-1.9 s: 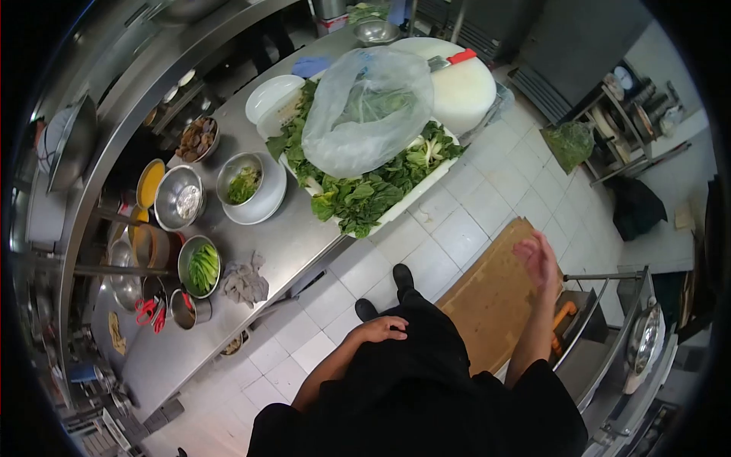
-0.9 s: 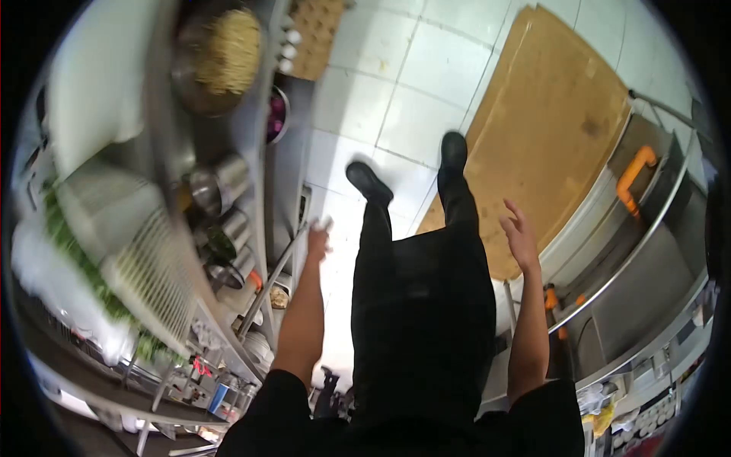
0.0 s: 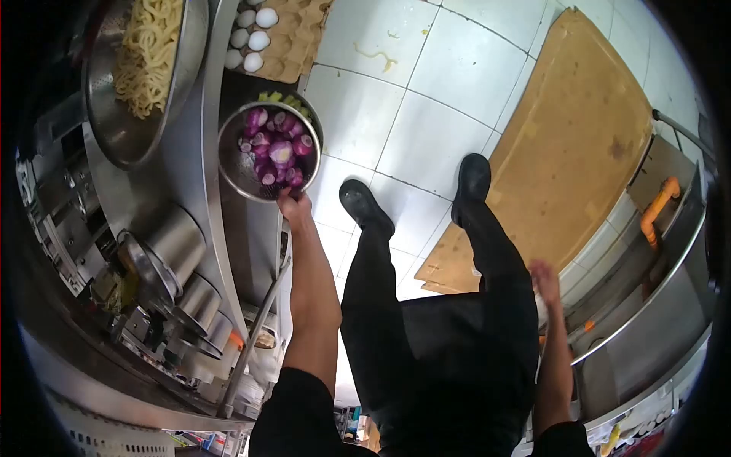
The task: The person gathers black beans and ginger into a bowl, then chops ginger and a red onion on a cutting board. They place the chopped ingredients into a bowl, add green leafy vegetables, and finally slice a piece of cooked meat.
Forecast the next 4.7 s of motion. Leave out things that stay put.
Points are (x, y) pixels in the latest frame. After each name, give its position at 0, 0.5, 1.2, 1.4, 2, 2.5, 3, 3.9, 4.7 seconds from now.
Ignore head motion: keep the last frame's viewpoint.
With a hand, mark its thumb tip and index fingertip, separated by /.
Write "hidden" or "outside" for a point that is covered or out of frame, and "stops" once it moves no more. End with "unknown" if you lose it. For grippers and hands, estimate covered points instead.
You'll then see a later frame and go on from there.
steel colander of peeled red onions: (270, 151) (238, 141) (366, 260) (450, 433) hidden hidden hidden hidden hidden
brown block of cooked meat: hidden hidden hidden hidden hidden hidden hidden (180, 447) (168, 396)
left hand: (286, 183)/(276, 172) (227, 173)/(226, 165) (359, 296)/(350, 287) (389, 396)/(385, 383) unknown
right hand: (536, 265)/(531, 267) (493, 210)/(489, 202) (544, 279)/(540, 258) (574, 411)/(569, 335) unknown

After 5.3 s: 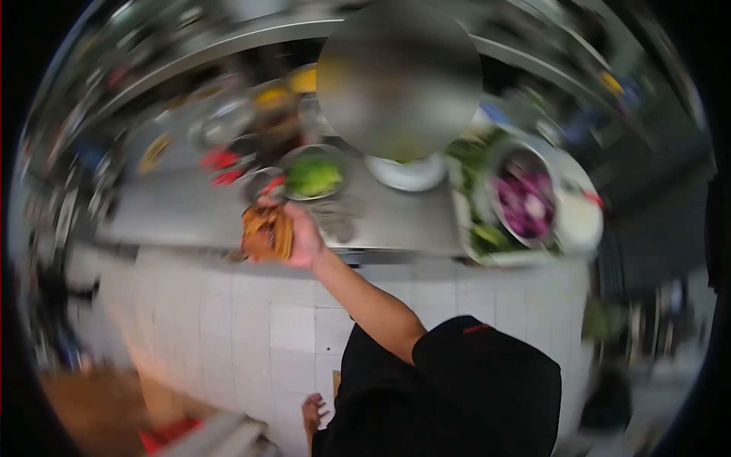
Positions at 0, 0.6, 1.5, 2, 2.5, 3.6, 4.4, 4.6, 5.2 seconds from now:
brown block of cooked meat: (266, 232) (578, 210) stops
gray cleaning rag: (337, 217) (337, 217) (336, 233) (362, 204) (362, 195) stops
white square bowl: hidden hidden hidden hidden hidden (262, 270) (403, 254) (430, 203) (511, 135)
left hand: (318, 394)/(318, 392) (344, 389)/(340, 383) (394, 365)/(386, 361) (345, 329)/(347, 332) (267, 256)/(268, 254) (260, 272)/(253, 268) (402, 253)/(392, 237) (420, 199)/(414, 191) (504, 141)/(480, 123)
right hand: (303, 193)/(267, 194) (581, 208)/(593, 177) (338, 225)/(328, 220) (357, 212)/(360, 193) (380, 217)/(385, 215) (381, 265)/(387, 238) (555, 254)/(552, 261) (553, 268)/(550, 264) (612, 238)/(613, 232)

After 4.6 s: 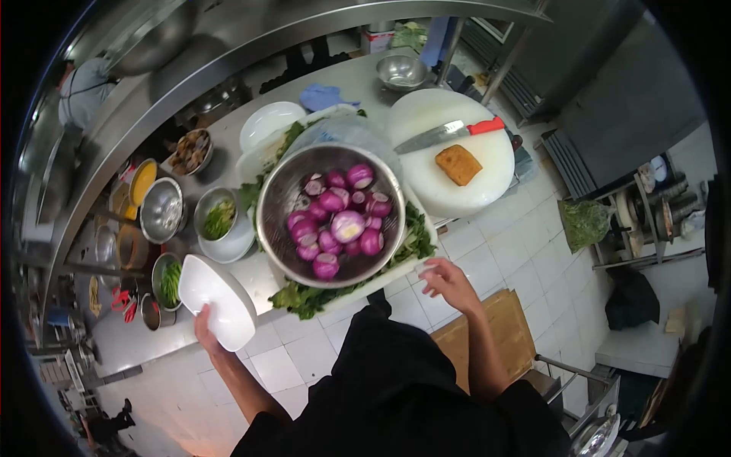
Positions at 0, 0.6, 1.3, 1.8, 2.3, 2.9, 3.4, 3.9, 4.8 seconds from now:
brown block of cooked meat: (458, 165) (458, 165) (458, 165) (458, 165) (458, 165) (454, 170) (467, 164) (466, 173) (480, 166)
white square bowl: (217, 300) (248, 175) (366, 89) (432, 93) (436, 106) stops
red-handled kitchen knife: (448, 133) (448, 133) (456, 127) (541, 135) (533, 135) (527, 157) (527, 161) (518, 163) (496, 173)
left hand: (205, 304)/(209, 287) (233, 199)/(212, 189) (346, 94)/(328, 87) (419, 90)/(407, 83) (425, 122)/(412, 123) (454, 164)/(430, 155) (468, 165)/(449, 147) (465, 167)/(447, 166) (488, 176)/(489, 171)
right hand: (432, 271)/(432, 262) (528, 176)/(529, 165) (490, 132)/(485, 122) (574, 165)/(574, 154) (566, 160)/(566, 150) (563, 180)/(561, 170) (563, 186)/(560, 176) (550, 182)/(544, 175) (535, 186)/(532, 186)

